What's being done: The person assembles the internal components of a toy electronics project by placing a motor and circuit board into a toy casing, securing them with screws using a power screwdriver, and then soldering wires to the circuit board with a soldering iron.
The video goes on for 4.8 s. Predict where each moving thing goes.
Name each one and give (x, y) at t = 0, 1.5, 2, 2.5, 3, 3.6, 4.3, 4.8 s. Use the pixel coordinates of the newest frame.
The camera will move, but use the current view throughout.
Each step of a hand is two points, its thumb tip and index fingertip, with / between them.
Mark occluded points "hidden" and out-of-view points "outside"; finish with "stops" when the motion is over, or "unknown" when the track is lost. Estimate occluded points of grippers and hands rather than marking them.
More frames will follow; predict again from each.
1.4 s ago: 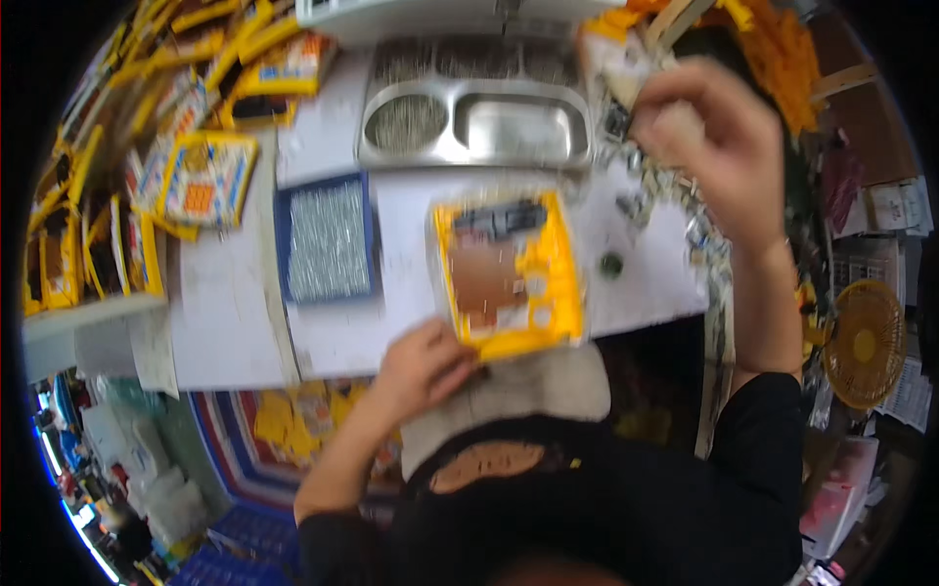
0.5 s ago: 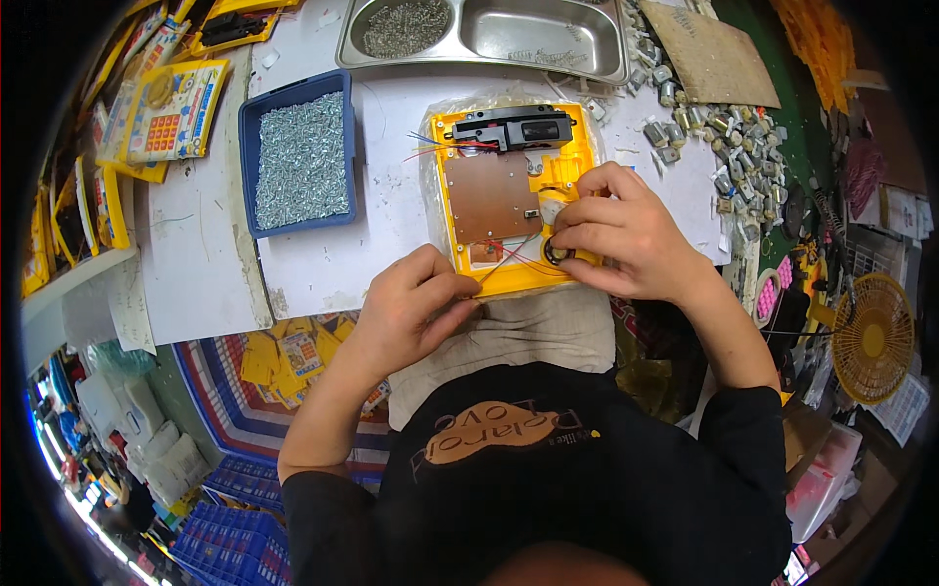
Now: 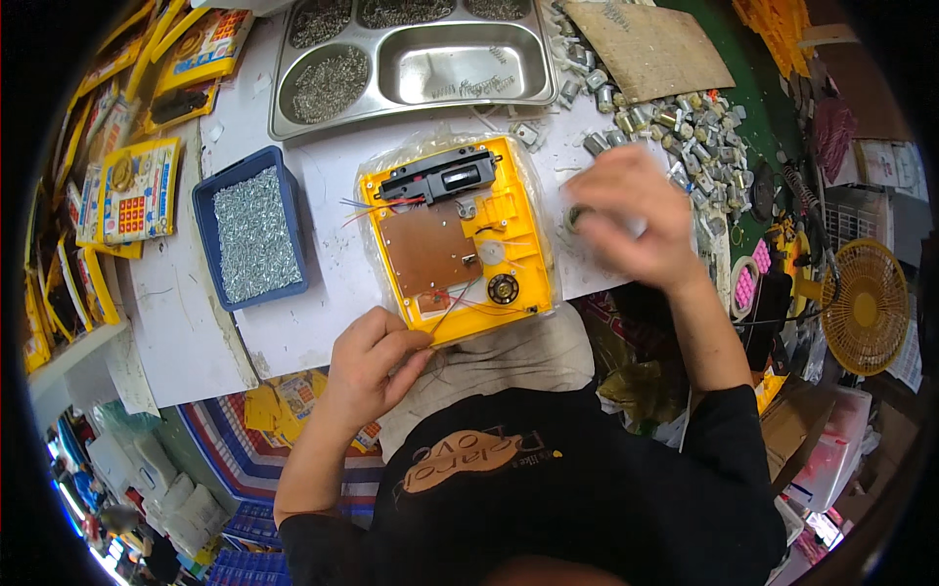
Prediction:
white plastic latch: hidden (621, 64) (545, 269) (568, 317) (609, 310) (582, 254) (508, 253) (504, 249)
small metal coil spring: hidden (420, 236) (511, 298) (538, 334) (578, 329) (546, 253) (472, 261) (471, 263)
left hand: (423, 355)/(421, 342) (408, 249)/(423, 227) (488, 307)/(504, 284) (511, 328)/(519, 302) (505, 279)/(513, 255) (491, 260)/(486, 254) (459, 257)/(448, 260) (457, 256)/(446, 258)
right hand: (578, 223)/(571, 200) (594, 64)/(606, 53) (558, 271)/(581, 255) (574, 329)/(575, 286) (634, 313)/(603, 283) (591, 260)/(595, 231) (545, 273)/(527, 242) (554, 252)/(527, 232)

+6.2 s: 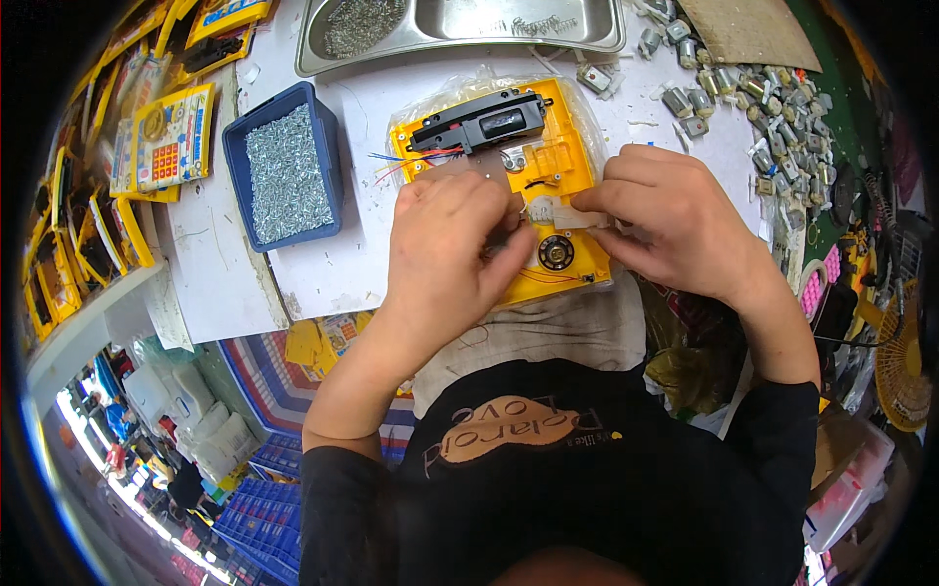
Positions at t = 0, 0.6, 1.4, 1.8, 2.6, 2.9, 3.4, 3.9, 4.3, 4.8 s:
small silver motor: hidden hidden hidden (675, 128) (660, 182) (733, 137) (738, 156) (679, 182) (663, 178) (587, 254)
small white plastic motor cam: hidden hidden hidden hidden hidden hidden hidden hidden (513, 266) (579, 284)
left hand: (518, 236)/(505, 213) (517, 240)/(514, 226) (514, 230)/(512, 208) (505, 251)/(510, 213) (649, 204)/(639, 183) outside outside (644, 28)/(651, 7) (498, 280)/(503, 265) (554, 291)/(549, 257)
right hand: (605, 228)/(592, 203) (598, 218)/(594, 199) (586, 220)/(590, 205) (667, 148)/(669, 127) (662, 216)/(672, 194) (725, 168)/(731, 138) (730, 172)/(732, 126) (682, 207)/(678, 162) (671, 190)/(659, 153) (590, 295)/(570, 216)

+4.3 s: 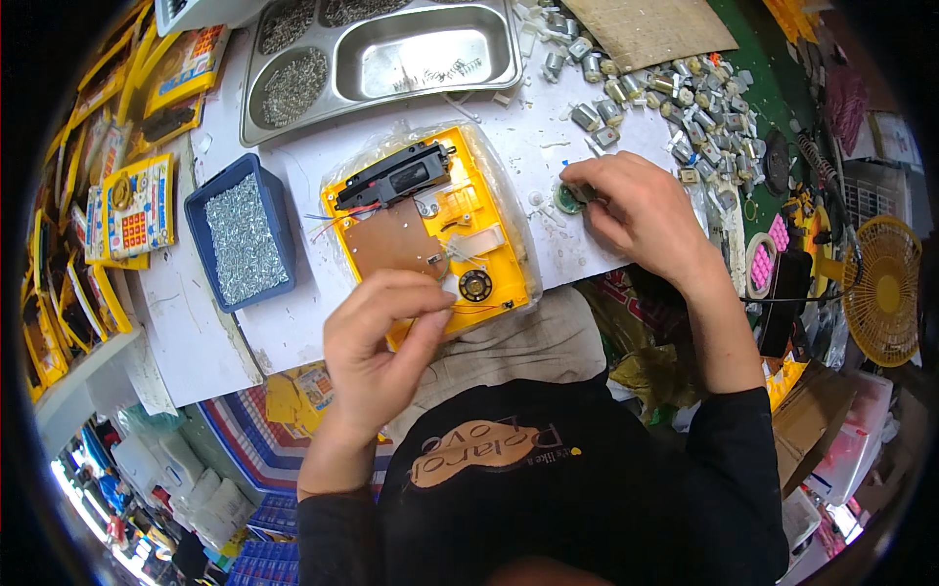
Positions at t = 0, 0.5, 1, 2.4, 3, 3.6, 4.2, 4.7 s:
small silver motor: (582, 190) (511, 276) (493, 295) (470, 198) (463, 201) (455, 205) (466, 196) (466, 196)
small white plastic motor cam: (448, 297) (510, 304) (477, 297) hidden hidden hidden hidden hidden
left hand: (437, 313)/(437, 298) (491, 315)/(478, 284) (471, 306)/(458, 297) (374, 250)/(360, 242) (395, 264)/(386, 257) (434, 227)/(428, 195) (410, 223)/(411, 207) (446, 239)/(447, 223)
right hand: (592, 200)/(574, 168) (519, 311)/(493, 244) (514, 308)/(490, 276) (492, 205)/(483, 180) (412, 226)/(399, 209) (466, 205)/(461, 192) (810, 219)/(803, 202) (840, 194)/(829, 195)

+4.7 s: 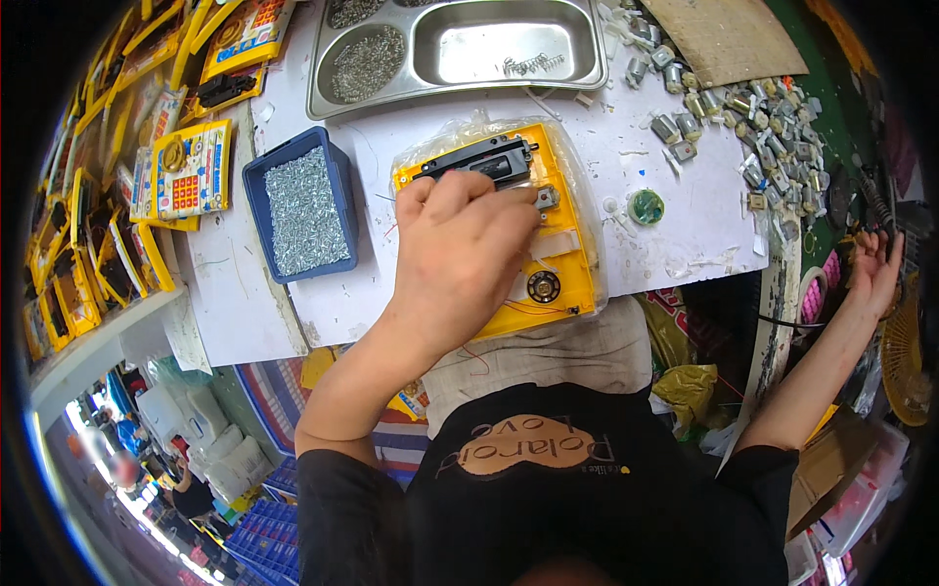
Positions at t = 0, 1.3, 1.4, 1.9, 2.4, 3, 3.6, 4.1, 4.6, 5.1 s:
black soldering iron: (877, 212) (662, 261) (660, 262) (667, 274) (671, 265) (672, 265) (608, 170) (587, 162) (678, 268) (658, 265)
left hand: (518, 236)/(522, 220) (523, 210)/(520, 198) (524, 210)/(521, 198) (526, 208)/(521, 198) (520, 206)/(525, 189) (522, 209)/(524, 200) (517, 200)/(514, 194) (523, 215)/(520, 203) stops
right hand: (891, 238)/(881, 237) (635, 270)/(647, 237) (631, 272)/(645, 237) (640, 285)/(658, 251) (645, 280)/(663, 246) (648, 280)/(669, 244) (566, 210)/(576, 132) (550, 206)/(560, 125) (664, 278)/(679, 245) (640, 276)/(653, 243)

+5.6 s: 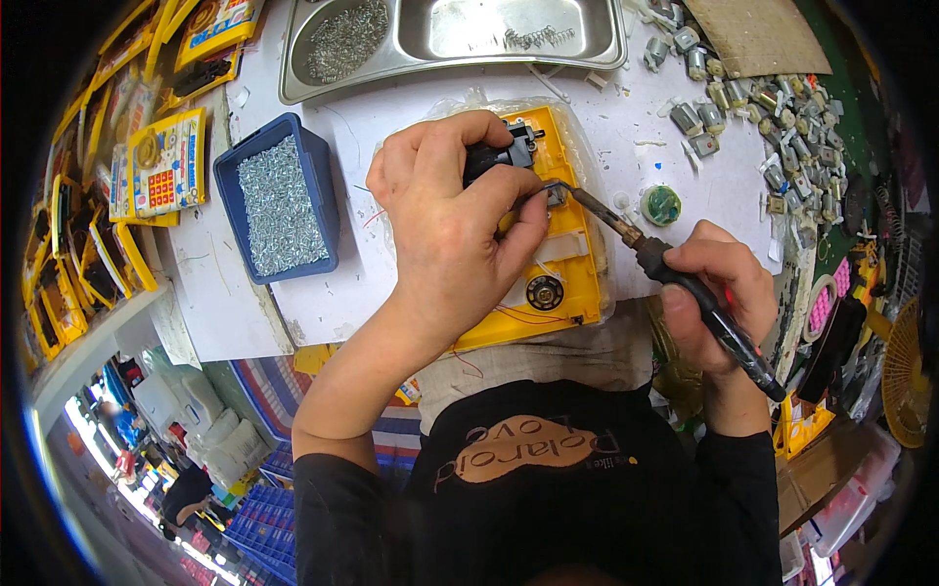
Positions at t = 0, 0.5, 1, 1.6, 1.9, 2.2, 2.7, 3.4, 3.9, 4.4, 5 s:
black soldering iron: (675, 275) (693, 278) (691, 278) (688, 279) (687, 279) (685, 278) (687, 278) (687, 274) (684, 290) (678, 294) (686, 295)
right hand: (655, 286)/(672, 252) (675, 292)/(694, 256) (670, 293)/(691, 256) (666, 296)/(684, 257) (666, 295)/(684, 257) (665, 296)/(682, 256) (666, 292)/(682, 256) (666, 289)/(682, 252) (660, 305)/(679, 270) (653, 306)/(672, 273) (664, 308)/(681, 274)

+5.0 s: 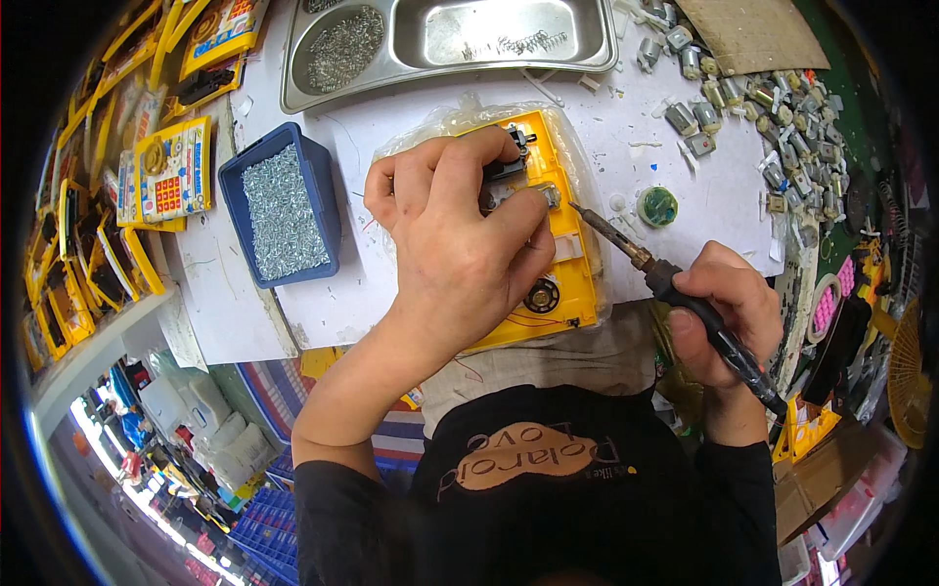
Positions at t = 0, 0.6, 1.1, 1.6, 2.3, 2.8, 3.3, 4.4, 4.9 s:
black soldering iron: (682, 296) (667, 296) (685, 301) (687, 297) (695, 269) (534, 134) (509, 131) (685, 186) (637, 275)
right hand: (660, 309)/(676, 275) (646, 310)/(661, 273) (660, 314)/(679, 281) (664, 313)/(682, 278) (677, 288)/(696, 237) (505, 194)/(484, 95) (481, 187)/(451, 99) (651, 219)/(685, 156) (613, 286)/(622, 245)

